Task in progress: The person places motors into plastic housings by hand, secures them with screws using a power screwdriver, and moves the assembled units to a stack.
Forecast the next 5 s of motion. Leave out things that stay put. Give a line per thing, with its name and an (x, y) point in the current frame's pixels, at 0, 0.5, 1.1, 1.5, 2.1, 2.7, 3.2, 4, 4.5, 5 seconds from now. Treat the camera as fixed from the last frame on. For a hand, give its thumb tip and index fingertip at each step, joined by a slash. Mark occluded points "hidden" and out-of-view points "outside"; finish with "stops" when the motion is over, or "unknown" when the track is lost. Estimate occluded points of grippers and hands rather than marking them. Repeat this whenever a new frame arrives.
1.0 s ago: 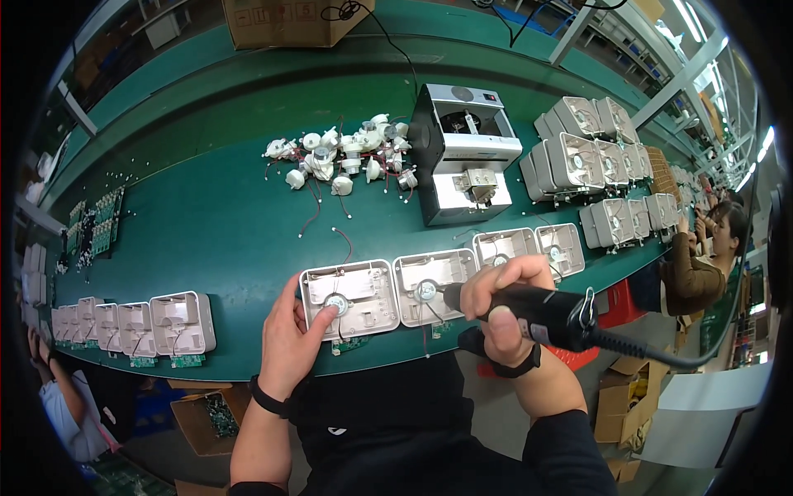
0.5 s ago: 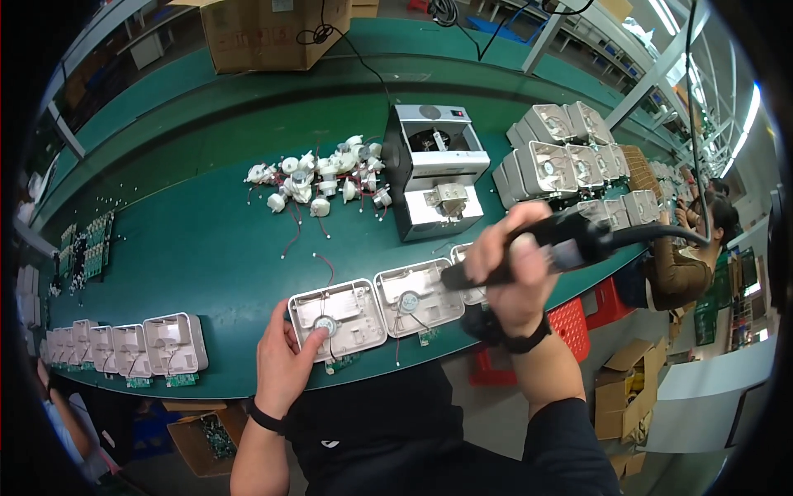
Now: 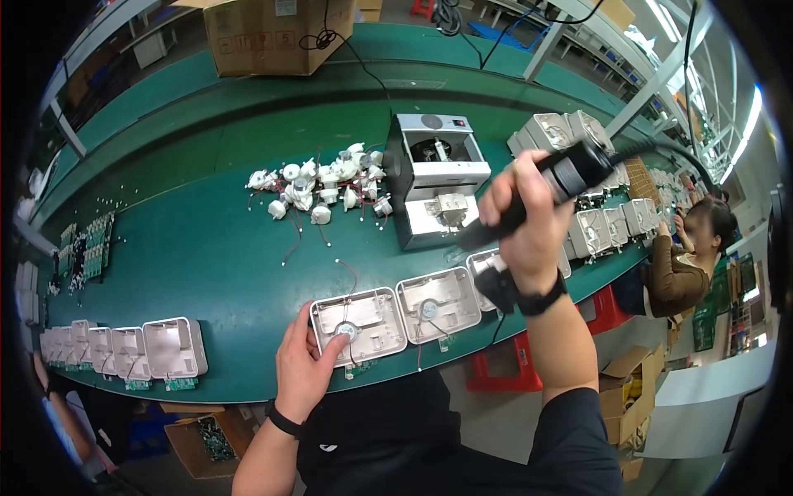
black power screwdriver: (539, 192) (491, 304) (497, 281) (530, 166) (428, 315) (445, 289) (517, 181) (368, 314) (375, 333) (222, 362)
white plastic housing with motor: (359, 326) (365, 327) (367, 327) (371, 326) (375, 325) (366, 323) (368, 326) (362, 323) (346, 316) (346, 316)
left hand: (344, 339)/(311, 304) (350, 339)/(317, 304) (352, 342)/(319, 307) (355, 341)/(319, 306) (359, 340)/(323, 304) (356, 340)/(320, 305) (355, 340)/(319, 305) (360, 339)/(326, 302) (352, 379)/(310, 329) (296, 417)/(287, 408)
right hand: (523, 164)/(520, 159) (444, 313)/(461, 277) (459, 288)/(471, 262) (517, 141)/(516, 136) (380, 331)/(397, 291) (379, 304)/(400, 267) (489, 159)/(493, 154) (319, 337)/(331, 301) (309, 366)/(329, 312) (393, 321)/(413, 324)

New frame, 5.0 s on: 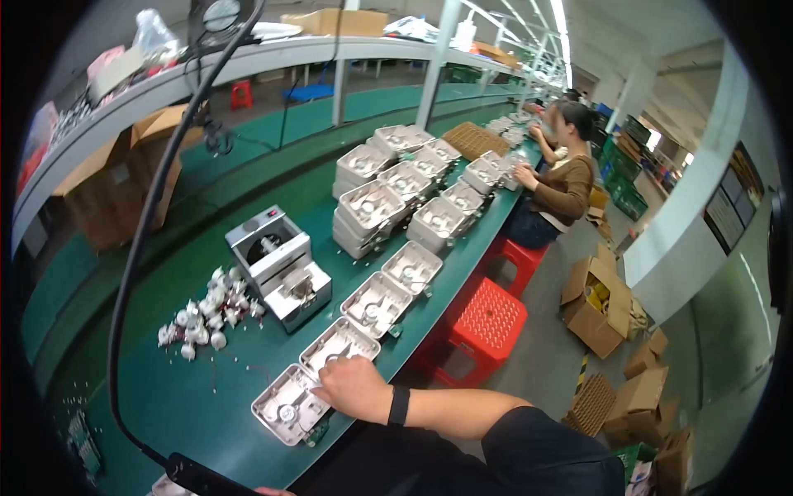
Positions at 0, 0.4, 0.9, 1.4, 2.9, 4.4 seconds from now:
black power screwdriver: (213, 481) (212, 461) (218, 448) (218, 436) (224, 428) (300, 407)
white plastic housing with motor: (291, 404) (306, 407) (373, 298) (396, 266) stops
white plastic housing with motor: (339, 347) (344, 332) (419, 255) (434, 235) stops
left hand: outside/(282, 495) (294, 490)/(285, 488) (296, 480)/(287, 477) (298, 476)/(288, 472) (307, 480)/(294, 473) unknown
right hand: (316, 390)/(333, 383) (333, 378)/(349, 376) (401, 281)/(414, 283) (359, 371)/(362, 349) (366, 341)/(369, 313) (289, 405)/(291, 384)

